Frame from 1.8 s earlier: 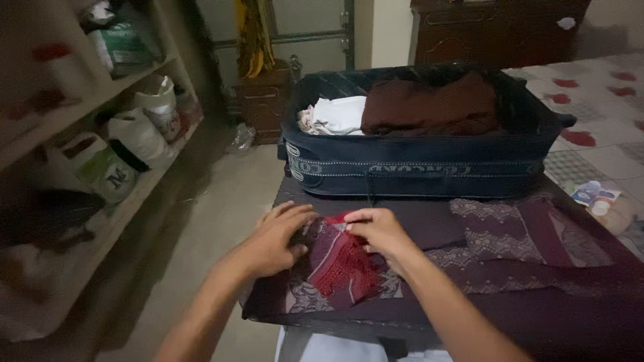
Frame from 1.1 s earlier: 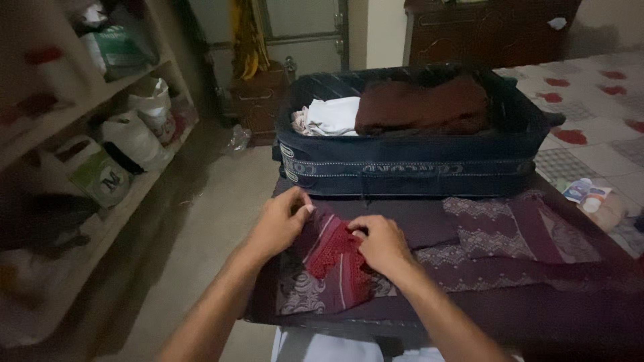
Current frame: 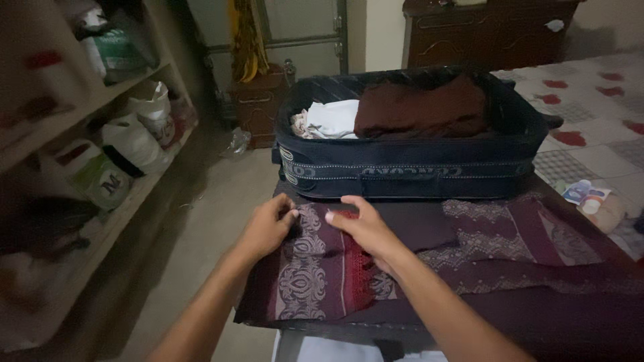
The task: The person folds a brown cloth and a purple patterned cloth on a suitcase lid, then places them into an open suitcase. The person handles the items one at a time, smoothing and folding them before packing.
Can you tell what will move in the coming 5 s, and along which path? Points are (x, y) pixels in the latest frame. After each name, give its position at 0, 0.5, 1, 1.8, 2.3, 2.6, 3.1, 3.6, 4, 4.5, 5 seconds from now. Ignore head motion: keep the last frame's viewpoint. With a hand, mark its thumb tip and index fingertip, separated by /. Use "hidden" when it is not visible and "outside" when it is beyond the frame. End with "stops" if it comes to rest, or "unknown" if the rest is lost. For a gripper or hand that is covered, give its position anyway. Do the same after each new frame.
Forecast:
left hand: (295, 212)/(290, 209) (304, 217)/(295, 212) (290, 219)/(290, 201) (308, 236)/(310, 220) (312, 233)/(311, 214) (322, 232)/(323, 213) (326, 227)/(328, 209) (328, 199)/(328, 199) (330, 219)/(324, 210) (311, 206)/(316, 200) (326, 236)/(322, 221)
right hand: (335, 218)/(342, 204) (343, 238)/(348, 227) (346, 230)/(344, 222) (313, 277)/(327, 230) (310, 289)/(327, 241) (313, 290)/(329, 245) (313, 290)/(325, 247) (310, 294)/(313, 251) (317, 284)/(322, 253) (307, 291)/(323, 246) (389, 227)/(406, 210)

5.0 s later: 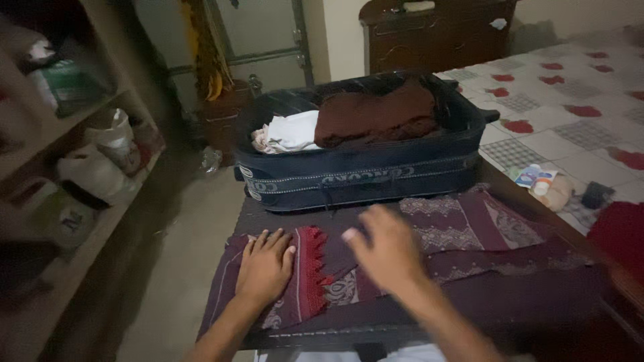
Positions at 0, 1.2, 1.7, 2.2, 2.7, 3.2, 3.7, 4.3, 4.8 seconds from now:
purple patterned cloth: (402, 274) (406, 275) (405, 270) (402, 271) (399, 269) (399, 270) (395, 270) (423, 269) (426, 261)
left hand: (291, 252)/(287, 237) (291, 252)/(284, 239) (289, 252)/(284, 239) (277, 251)/(274, 228) (278, 247)/(275, 228) (245, 257)/(222, 249) (254, 246)/(237, 220) (355, 185)/(359, 175) (340, 209)/(333, 199)
right hand: (348, 235)/(364, 217) (436, 181)/(438, 190) (311, 222)/(316, 226) (303, 230)/(303, 221) (286, 286)/(295, 244) (281, 282)/(294, 245) (282, 277)/(296, 236) (344, 218)/(345, 195) (437, 224)/(434, 204)

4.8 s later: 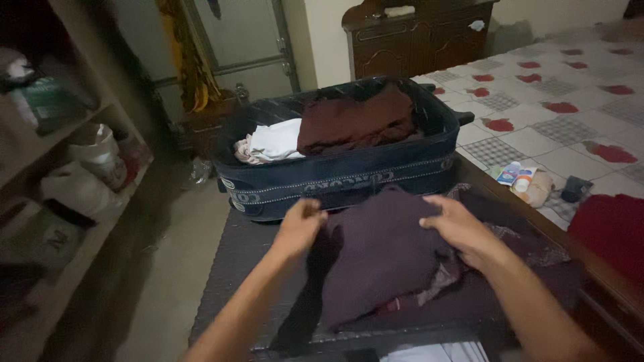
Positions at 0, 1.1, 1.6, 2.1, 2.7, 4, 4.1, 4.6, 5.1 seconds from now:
purple patterned cloth: (413, 259) (390, 268) (395, 273) (397, 273) (390, 275) stops
left hand: (325, 213)/(318, 203) (264, 255)/(250, 230) (310, 232)/(310, 213) (311, 221)/(315, 217) (301, 259)/(300, 235) (295, 261)/(299, 244) (297, 265)/(298, 248) (314, 266)/(301, 247) (313, 268)/(300, 248)
right hand: (421, 223)/(417, 202) (316, 260)/(320, 227) (342, 229)/(344, 222) (345, 220)/(352, 222) (307, 268)/(317, 237) (304, 283)/(300, 261) (304, 282)/(302, 254) (342, 262)/(347, 230) (427, 216)/(418, 203)

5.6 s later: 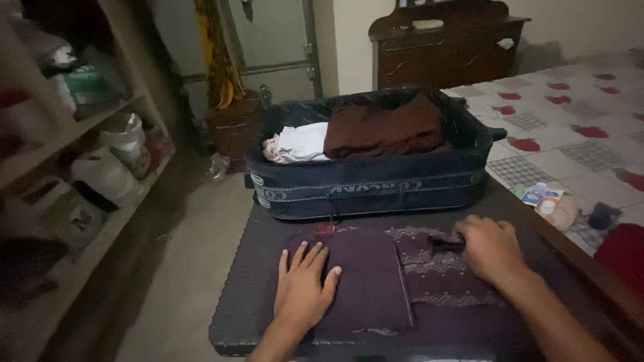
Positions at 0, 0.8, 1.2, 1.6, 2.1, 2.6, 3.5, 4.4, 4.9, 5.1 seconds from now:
purple patterned cloth: (413, 282) (413, 281) (414, 280) (413, 282) (414, 283) (415, 280) (357, 270) (338, 275) stops
left hand: (337, 268)/(322, 249) (336, 267)/(323, 248) (338, 267)/(324, 248) (336, 268)/(323, 246) (336, 271)/(323, 249) (338, 270)/(325, 249) (331, 262)/(321, 245) (275, 237)/(271, 241) (304, 276)/(295, 281) (287, 259)/(278, 262)
right hand: (470, 247)/(458, 231) (423, 272)/(420, 231) (438, 277)/(436, 241) (499, 256)/(521, 233) (519, 257)/(534, 260) (513, 260)/(532, 255) (345, 196)/(334, 190) (385, 256)/(389, 233) (389, 307)/(394, 286) (394, 306)/(392, 287)

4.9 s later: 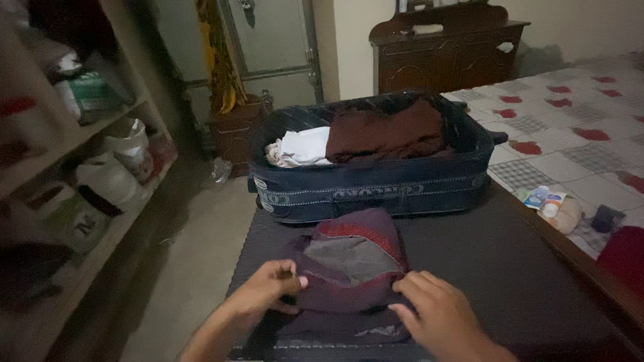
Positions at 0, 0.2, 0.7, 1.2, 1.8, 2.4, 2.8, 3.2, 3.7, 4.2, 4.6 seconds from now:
purple patterned cloth: (344, 278) (343, 275) (339, 277) (335, 278) (333, 276) (340, 280) (338, 281) (328, 279) (325, 282) (330, 278) (334, 279)
left hand: (307, 279)/(297, 284) (290, 262)/(281, 265) (267, 300)/(267, 303) (282, 256)/(280, 251) (276, 283)/(269, 245) (276, 246)/(255, 230) (286, 248)/(283, 227) (271, 255)/(267, 236) (309, 259)/(299, 241) (325, 250)/(322, 225) (309, 264)/(312, 245)
right hand: (391, 310)/(396, 289) (396, 309)/(394, 290) (391, 337)/(385, 329) (337, 334)/(338, 284) (352, 312)/(347, 277) (360, 257)/(375, 226) (336, 272)/(351, 228) (329, 287)/(343, 242) (336, 293)/(347, 249) (331, 246)/(334, 226) (349, 257)/(344, 239)

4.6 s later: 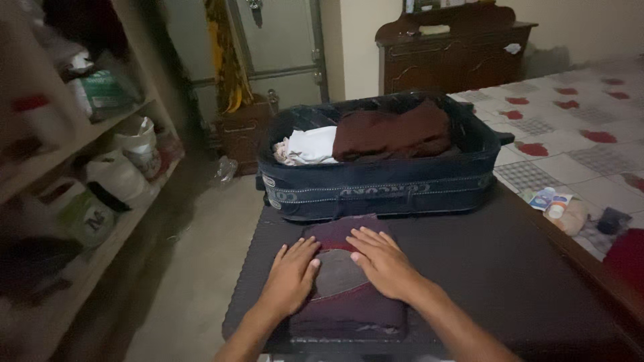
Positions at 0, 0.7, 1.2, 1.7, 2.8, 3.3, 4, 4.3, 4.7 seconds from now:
left hand: (315, 262)/(318, 244) (276, 298)/(276, 289) (277, 265)/(260, 261) (282, 297)/(281, 286) (325, 253)/(317, 232) (324, 257)/(313, 239) (324, 257)/(307, 240) stops
right hand: (355, 256)/(349, 238) (379, 279)/(383, 275) (375, 274)/(382, 266) (358, 319)/(351, 287) (334, 260)/(343, 234) (333, 260)/(353, 230) (335, 261)/(358, 230) stops

